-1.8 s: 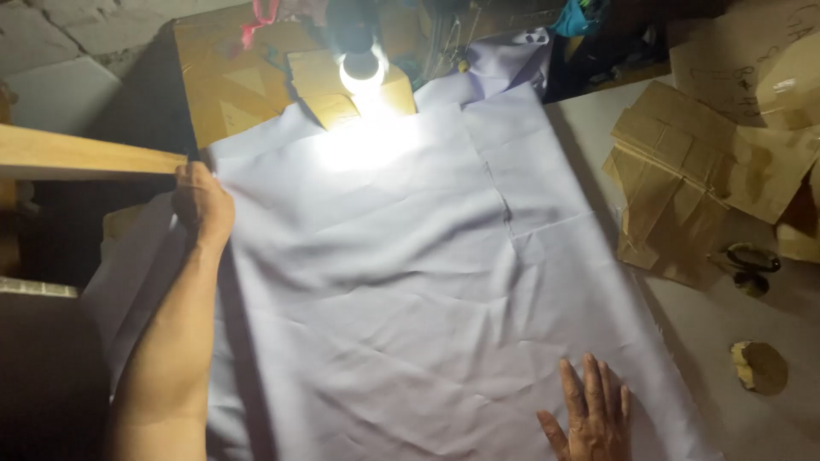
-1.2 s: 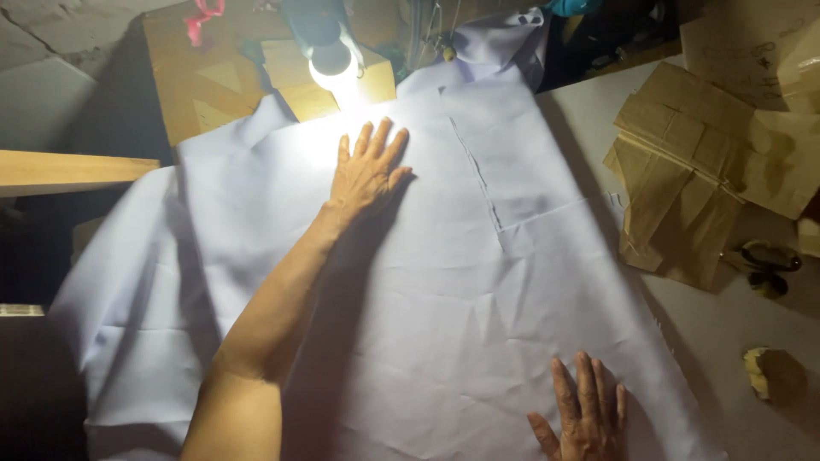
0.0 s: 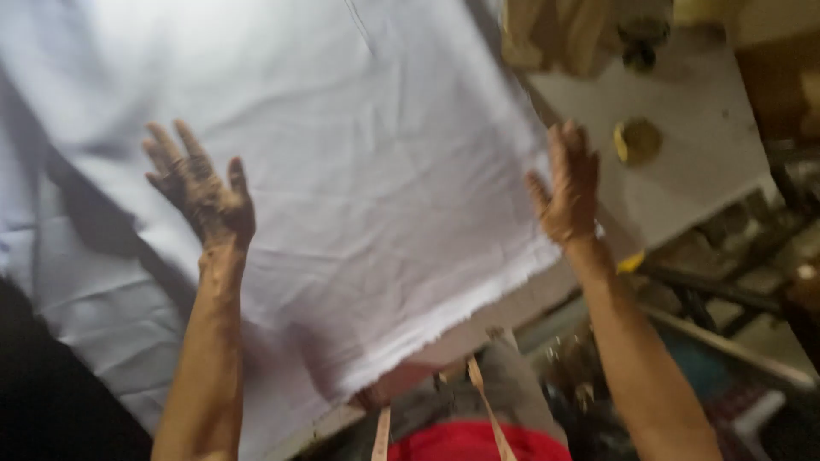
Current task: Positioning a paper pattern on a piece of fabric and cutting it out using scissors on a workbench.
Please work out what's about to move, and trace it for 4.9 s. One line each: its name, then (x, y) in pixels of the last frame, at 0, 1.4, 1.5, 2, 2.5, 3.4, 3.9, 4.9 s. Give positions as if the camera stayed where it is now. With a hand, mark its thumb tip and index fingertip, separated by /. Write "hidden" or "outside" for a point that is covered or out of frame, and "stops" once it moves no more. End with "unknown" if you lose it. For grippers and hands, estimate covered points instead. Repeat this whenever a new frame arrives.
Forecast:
white folded fabric: (340, 147) (372, 182) (370, 181) (326, 129) (326, 129) (326, 129) (330, 122) (344, 140)
left hand: (241, 158)/(180, 122) (449, 315)/(450, 317) (449, 317)/(449, 318) (448, 348)/(409, 334) (345, 359)/(301, 373) (346, 327)/(295, 335) (344, 327)/(294, 334) (269, 361)/(264, 363)
right hand: (528, 176)/(554, 129) (518, 276)/(519, 270) (517, 276)/(518, 271) (553, 312)/(528, 270) (557, 264)/(543, 218) (570, 206)/(576, 180) (585, 202)/(587, 199) (579, 211)/(586, 200)

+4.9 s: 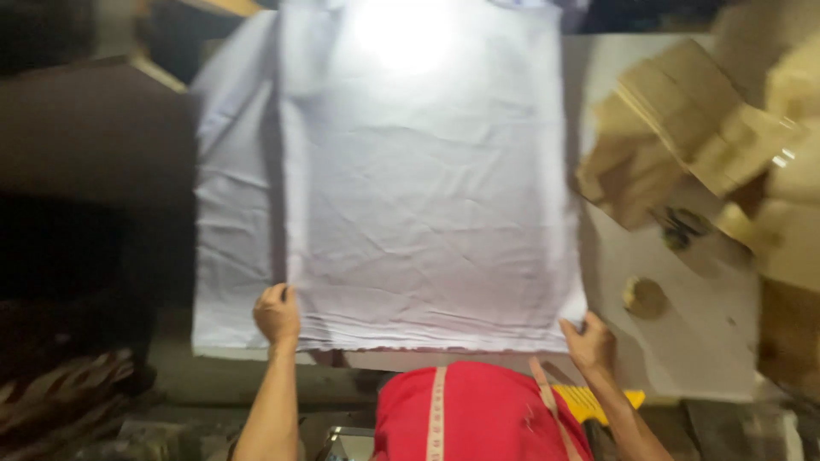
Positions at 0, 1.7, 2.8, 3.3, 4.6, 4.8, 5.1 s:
white folded fabric: (429, 179) (438, 185) (412, 173) (415, 190) (438, 198) (433, 193) (433, 191)
left hand: (290, 287)/(286, 286) (285, 84)/(278, 96) (300, 298)/(289, 300) (461, 368)/(473, 371) (298, 329)/(306, 326) stops
right hand: (563, 322)/(573, 319) (556, 342)/(564, 348) (571, 340)/(578, 363) (584, 309)/(586, 314) (577, 343)/(582, 347) stops

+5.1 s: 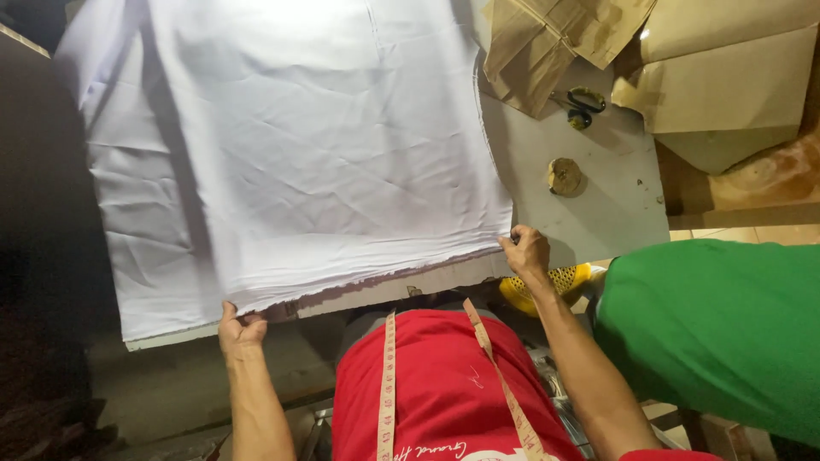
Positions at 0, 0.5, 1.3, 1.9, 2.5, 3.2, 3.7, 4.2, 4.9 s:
white folded fabric: (336, 122) (338, 133) (327, 126) (321, 111) stops
brown paper bodice pattern: (724, 61) (724, 61) (724, 61) (724, 61) (724, 61) (724, 61) outside (728, 39) (512, 146)
left hand: (221, 297)/(232, 297) (231, 291)/(241, 288) (227, 313)/(225, 318) (258, 211)/(222, 188) (244, 215)/(200, 190) unknown
right hand: (498, 238)/(505, 238) (499, 240)/(506, 235) (497, 237)/(510, 237) (439, 207)/(440, 168) (480, 190)/(501, 156) (729, 102)/(732, 131) (778, 76)/(815, 65) (636, 89)/(630, 94) (470, 224)/(479, 233)

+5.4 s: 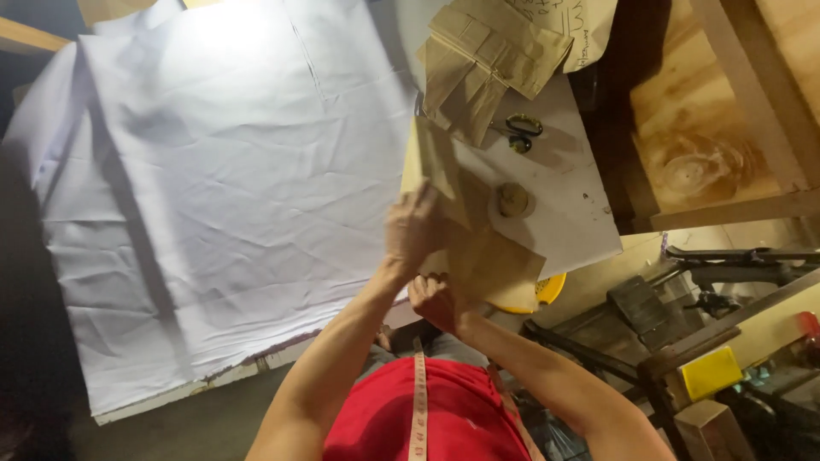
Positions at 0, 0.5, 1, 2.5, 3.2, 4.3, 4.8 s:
brown paper bodice pattern: (455, 218) (350, 237) (315, 241) (309, 229) (301, 230) stops
left hand: (442, 219)/(435, 185) (261, 269)/(263, 271) (222, 303)/(230, 299) (188, 309)/(185, 310) (190, 307)/(175, 310) (188, 306)/(183, 311) (188, 305)/(183, 311)
right hand: (421, 285)/(422, 292) (423, 316)/(430, 289) (369, 290)/(377, 251) (359, 267)/(359, 239) (377, 254)/(364, 235) (412, 222)/(431, 196) (445, 206)/(445, 206)

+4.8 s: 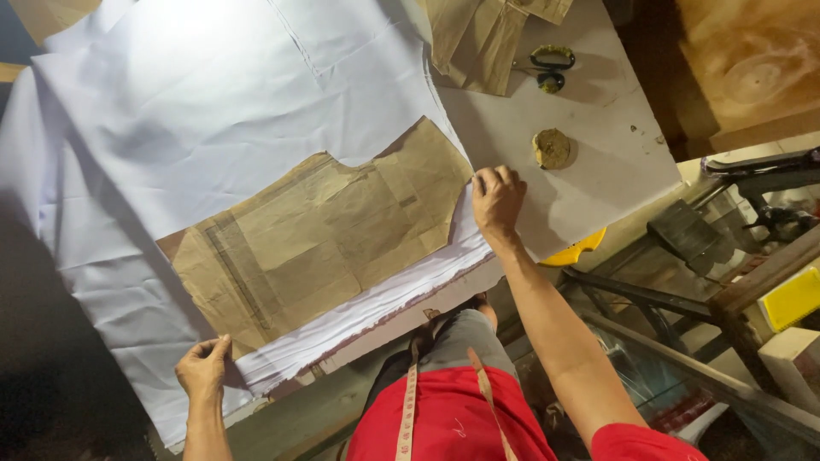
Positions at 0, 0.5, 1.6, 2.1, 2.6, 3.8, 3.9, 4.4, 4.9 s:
brown paper bodice pattern: (327, 241) (326, 241) (334, 225) (322, 229) stops
left hand: (227, 334)/(224, 341) (226, 334)/(223, 341) (224, 334)/(222, 339) (222, 341)/(217, 350) (222, 341)/(217, 351) (234, 333)/(193, 294) (221, 343)/(193, 291) (224, 347)/(177, 292) (223, 352)/(177, 292)
right hand: (477, 179)/(478, 178) (477, 181)/(477, 176) (425, 204)/(429, 185) (342, 268)/(348, 218) (337, 272)/(350, 216) (354, 258)/(355, 211) (353, 258)/(354, 210) (351, 259)/(355, 209) (340, 267)/(349, 212)

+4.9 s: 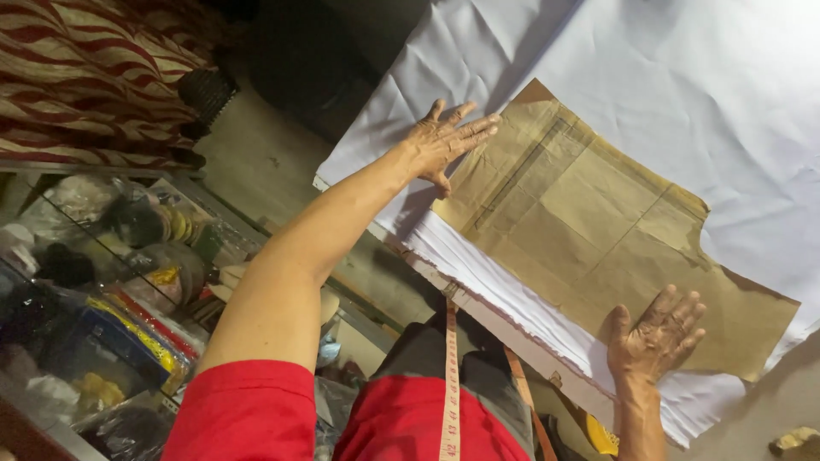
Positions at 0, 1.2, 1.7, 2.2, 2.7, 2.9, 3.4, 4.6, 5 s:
left hand: (444, 199)/(495, 129) (442, 208)/(507, 129) (520, 206)/(565, 137) (712, 358)/(778, 352) (736, 365)/(801, 387) (733, 363)/(798, 384) (729, 371)/(783, 363) (701, 364)/(759, 346) (649, 323)/(703, 299)
right hand: (622, 309)/(677, 287) (679, 330)/(728, 314) (713, 355)/(780, 350) (710, 361)/(778, 350) (755, 397)/(767, 400) (759, 397)/(767, 399) (782, 402)/(795, 391) (786, 400)/(800, 382) (777, 393)/(794, 383)

